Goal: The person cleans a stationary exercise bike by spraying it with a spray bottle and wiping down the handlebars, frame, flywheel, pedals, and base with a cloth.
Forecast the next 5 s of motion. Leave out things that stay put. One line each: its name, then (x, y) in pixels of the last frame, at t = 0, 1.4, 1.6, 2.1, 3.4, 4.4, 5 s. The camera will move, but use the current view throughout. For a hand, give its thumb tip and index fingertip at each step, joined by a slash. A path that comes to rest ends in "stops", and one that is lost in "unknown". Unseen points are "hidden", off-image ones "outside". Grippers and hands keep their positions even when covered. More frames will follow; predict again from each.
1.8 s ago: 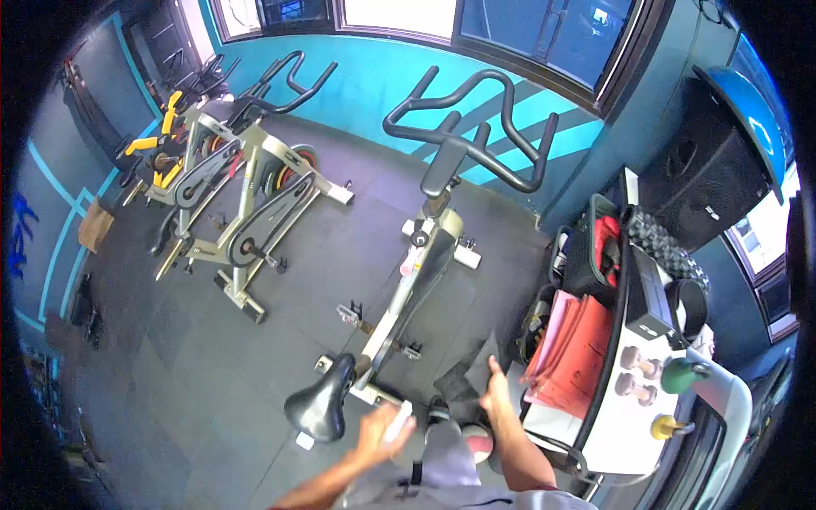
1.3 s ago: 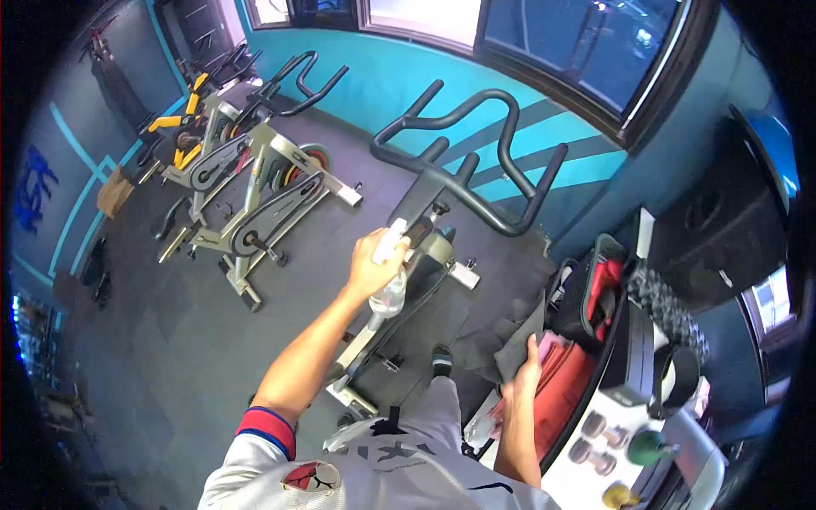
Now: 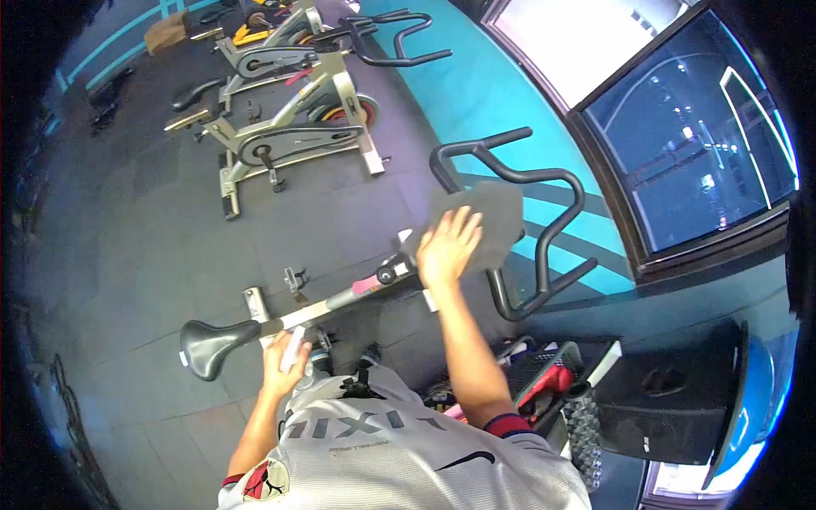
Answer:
clear spray bottle with white nozzle: (296, 353) (289, 342) (308, 348) (339, 364) (288, 351) (380, 312) (409, 299)
dark gray cloth: (474, 224) (491, 203) (490, 211) (543, 276) (487, 319) (431, 308) (471, 342)
left hand: (307, 346)/(301, 347) (298, 332)/(293, 332) (320, 333)/(312, 336) (345, 348)/(338, 351) (299, 338)/(292, 340) (393, 304)/(386, 302) (425, 287)/(418, 283)
right hand: (430, 233)/(453, 211) (480, 204)/(502, 195) (472, 206)/(494, 196) (553, 275)/(546, 266) (485, 341)/(495, 316) (459, 305)/(451, 298) (487, 344)/(481, 335)

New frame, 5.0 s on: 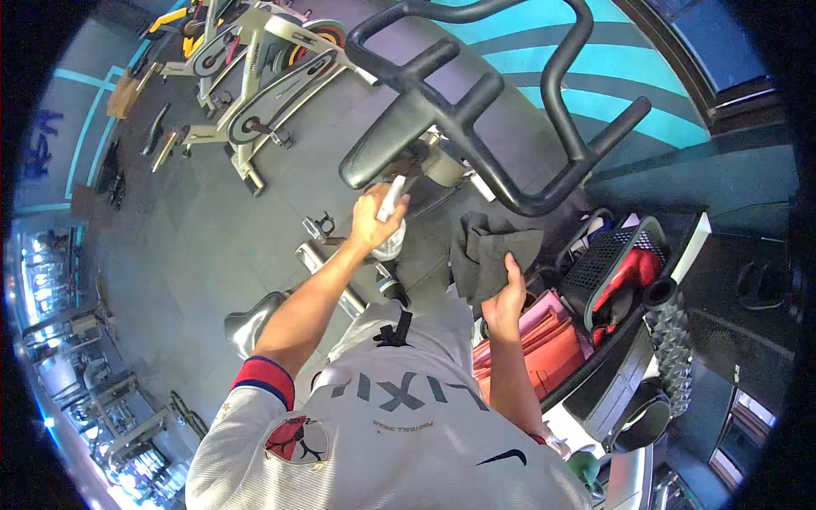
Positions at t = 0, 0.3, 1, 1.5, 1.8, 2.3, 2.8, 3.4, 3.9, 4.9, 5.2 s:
clear spray bottle with white nozzle: (390, 221) (383, 223) (282, 328) (276, 336) (270, 338) (267, 326) (272, 337) (275, 316) (292, 312) (391, 313) (387, 318)
dark gray cloth: (488, 255) (448, 205) (351, 234) (372, 151) (382, 193) (393, 193) (428, 109) (429, 173) (576, 260) (715, 70) outside
left hand: (405, 200)/(398, 196) (394, 209)/(387, 207) (285, 313)/(282, 312) (281, 324)/(277, 322) (271, 325)/(269, 326) (272, 315)/(271, 316) (278, 327)/(276, 326) (279, 303)/(277, 301) (297, 296)/(293, 295) (377, 292)/(373, 298) (368, 298)/(365, 302)
right hand: (510, 255)/(504, 240) (469, 191)/(471, 185) (333, 237)/(336, 239) (348, 162)/(353, 159) (381, 214)/(381, 201) (401, 183)/(397, 170) (461, 121)/(454, 118) (431, 180)/(431, 180) (528, 275)/(512, 256) (726, 71)/(698, 68) (559, 15)/outside

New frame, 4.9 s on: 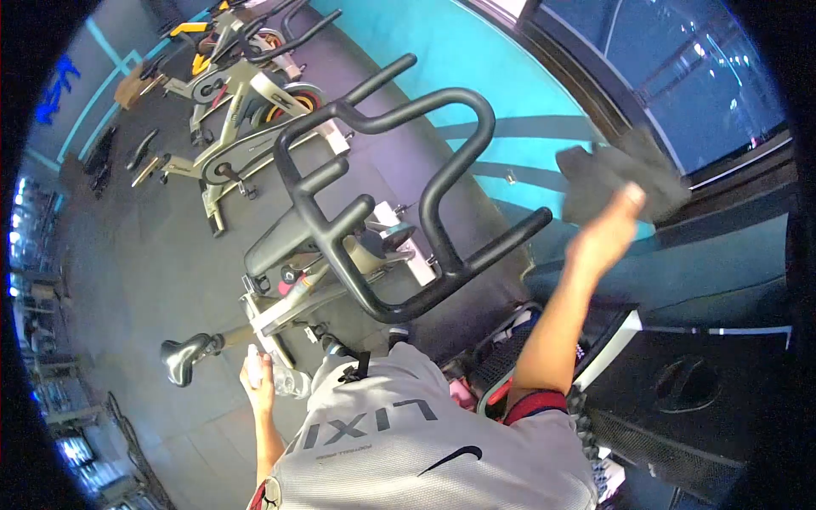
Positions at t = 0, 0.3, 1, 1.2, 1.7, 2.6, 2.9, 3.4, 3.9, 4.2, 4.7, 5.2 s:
clear spray bottle with white nozzle: (277, 376) (273, 379) (252, 367) (250, 380) (251, 378) (305, 355) (319, 380) (327, 394) (299, 384) (304, 402) (218, 370) (273, 142)
dark gray cloth: (618, 178) (456, 106) (478, 328) (521, 314) (535, 192) (478, 61) (382, 127) (363, 127) outside (303, 135) (396, 96) (583, 105)
left hand: (267, 357)/(265, 361) (260, 360)/(260, 363) (245, 348)/(245, 346) (246, 363)/(246, 363) (247, 359)/(246, 360) (296, 335)/(295, 341) (304, 361)/(301, 365) (314, 377)/(312, 383) (285, 368)/(285, 373) (289, 389)/(284, 390) (218, 354)/(216, 360) (312, 108)/(309, 95)
right hand: (628, 180)/(600, 178) (459, 129)/(502, 97) (497, 346)/(498, 322) (518, 327)/(514, 310) (531, 197)/(561, 187) (465, 92)/(474, 62) (417, 130)/(394, 103) (364, 136)/(381, 113) outside/(290, 16) (317, 136)/(292, 119) (424, 75)/(430, 80) (626, 124)/(616, 112)

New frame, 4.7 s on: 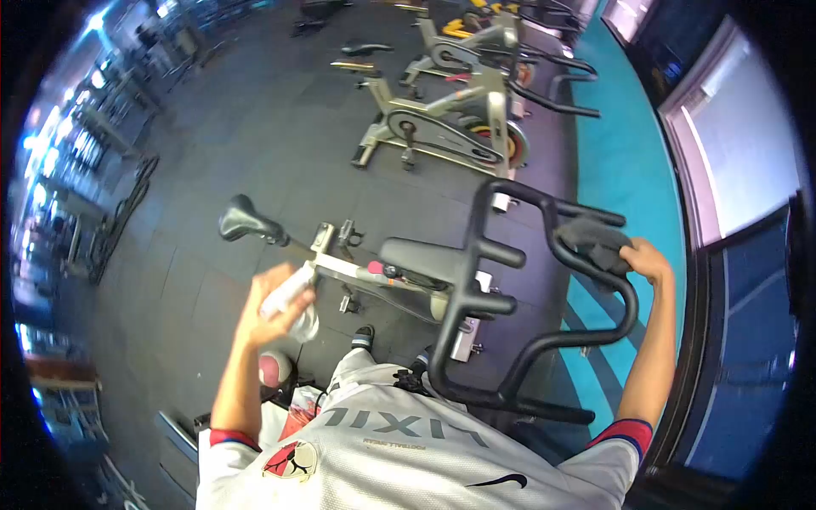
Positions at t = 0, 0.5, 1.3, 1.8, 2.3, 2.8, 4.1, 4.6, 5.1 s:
clear spray bottle with white nozzle: (296, 303) (494, 188) (274, 219) (289, 215) (284, 280) (302, 281) (276, 258) (275, 262) (304, 250)
dark gray cloth: (593, 245) (683, 382) (599, 210) (638, 164) (536, 212) (659, 310) (536, 180) (452, 265) (448, 279)
left hand: (311, 296)/(301, 293) (543, 199)/(548, 183) (285, 211)/(282, 210) (301, 208)/(299, 206) (296, 269)/(296, 265) (318, 274)/(317, 270) (286, 260)/(292, 243) (287, 262)/(288, 258) (318, 254)/(320, 250)
right hand: (623, 253)/(622, 257) (689, 419)/(693, 403) (578, 203)/(618, 217) (663, 178)/(663, 143) (537, 217)/(560, 216) (663, 320)/(672, 310) (527, 179)/(552, 210) (421, 310)/(450, 292) (423, 307)/(454, 280)

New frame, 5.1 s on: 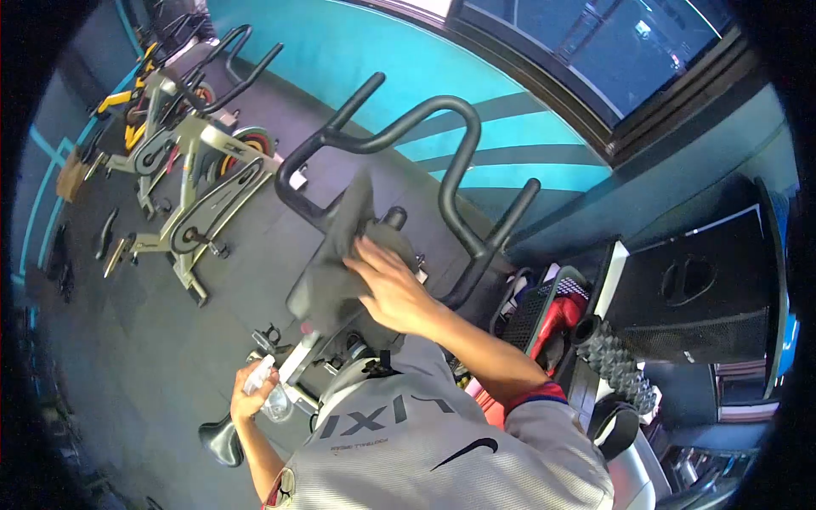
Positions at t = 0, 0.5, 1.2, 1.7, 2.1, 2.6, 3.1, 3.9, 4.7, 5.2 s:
clear spray bottle with white nozzle: (269, 390) (312, 392) (400, 442) (399, 420) (397, 309) (382, 293) (387, 289) (347, 367) (339, 366) (335, 372)
dark gray cloth: (347, 261) (543, 198) (501, 182) (521, 176) (502, 205) (456, 293) (408, 242) (349, 250) (366, 288) (396, 261)
left hand: (277, 377)/(273, 374) (315, 376)/(311, 371) (373, 433)/(356, 425) (388, 409)/(369, 404) (397, 304)/(389, 299) (382, 270)/(375, 274) (387, 279)/(382, 279) (358, 366)/(350, 370) (350, 369)/(343, 374) (346, 372)/(339, 377)
right hand: (364, 296)/(351, 256) (530, 218)/(527, 224) (530, 174)/(503, 170) (540, 176)/(518, 169) (528, 201)/(506, 195) (474, 295)/(467, 294) (414, 252)/(416, 249) (344, 243)/(350, 246) (372, 271)/(378, 266) (353, 275)/(357, 266)

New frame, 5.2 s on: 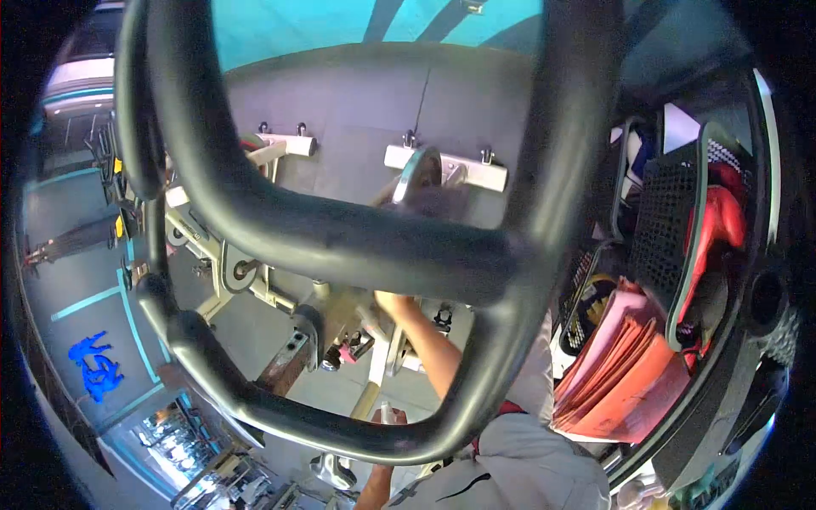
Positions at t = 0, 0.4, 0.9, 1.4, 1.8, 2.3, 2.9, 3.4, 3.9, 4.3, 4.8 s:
clear spray bottle with white nozzle: (388, 414) (416, 435) (415, 419) (434, 398) (457, 316) (526, 216) (518, 73) (327, 44) (293, 21) (252, 11) (240, 12)
dark gray cloth: (427, 207) (440, 205) (423, 205) outside outside hidden (142, 90) (144, 115) (169, 266) (175, 211) (283, 398)
left hand: (402, 411)/(397, 416) (405, 413)/(401, 412) (397, 397)/(392, 388) (432, 388)/(427, 384) (453, 308)/(438, 312) (498, 208)/(492, 217) (490, 101)/(498, 114) (326, 71)/(333, 72) (300, 33)/(309, 39) (261, 25)/(268, 22) (253, 22)/(259, 16)
right hand: (370, 264)/(371, 248) (408, 213)/(421, 211) (455, 201)/(436, 217) outside unknown

